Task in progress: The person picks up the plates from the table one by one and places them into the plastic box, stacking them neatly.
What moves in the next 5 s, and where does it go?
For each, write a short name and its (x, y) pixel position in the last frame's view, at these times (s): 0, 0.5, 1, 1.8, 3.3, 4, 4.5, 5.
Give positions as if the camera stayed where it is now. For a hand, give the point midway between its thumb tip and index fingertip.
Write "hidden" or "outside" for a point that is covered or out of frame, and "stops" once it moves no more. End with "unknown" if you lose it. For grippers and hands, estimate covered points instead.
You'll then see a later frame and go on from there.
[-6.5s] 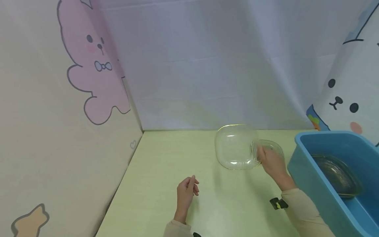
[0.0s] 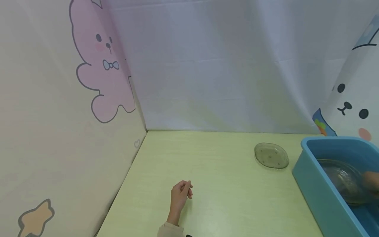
left hand: (191, 185) (191, 185) (192, 184) (195, 183) (205, 181) (222, 181) (241, 179) (256, 173)

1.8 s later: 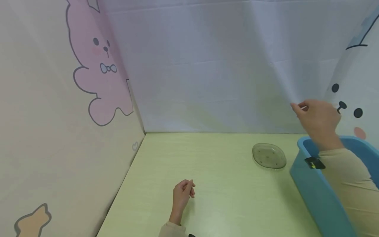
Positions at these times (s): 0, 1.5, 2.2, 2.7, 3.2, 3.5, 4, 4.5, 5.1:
small smoky translucent plate: (269, 155) (269, 155) (269, 155) (269, 155) (269, 155) (269, 155) (269, 156) (270, 159) (255, 156)
left hand: (193, 184) (203, 182) (220, 182) (239, 180) (254, 174) (261, 171) (261, 167) (260, 167) (242, 168)
right hand: (296, 108) (272, 178) (279, 187) (277, 194) (282, 191) (277, 194) (273, 197) (270, 198) (271, 193)

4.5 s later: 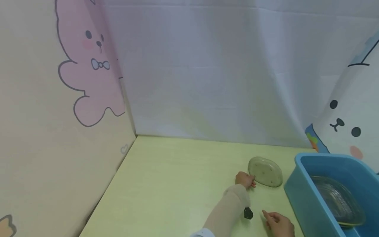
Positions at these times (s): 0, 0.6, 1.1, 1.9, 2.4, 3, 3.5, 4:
small smoky translucent plate: (265, 172) (249, 169) (232, 178) (210, 174) (215, 176) (218, 180) (219, 178) (223, 175)
left hand: (254, 179) (235, 179) (217, 188) (198, 190) (202, 192) (205, 195) (205, 194) (202, 191)
right hand: (263, 214) (264, 208) (254, 201) (244, 197) (233, 190) (232, 190) (235, 190) (240, 186)

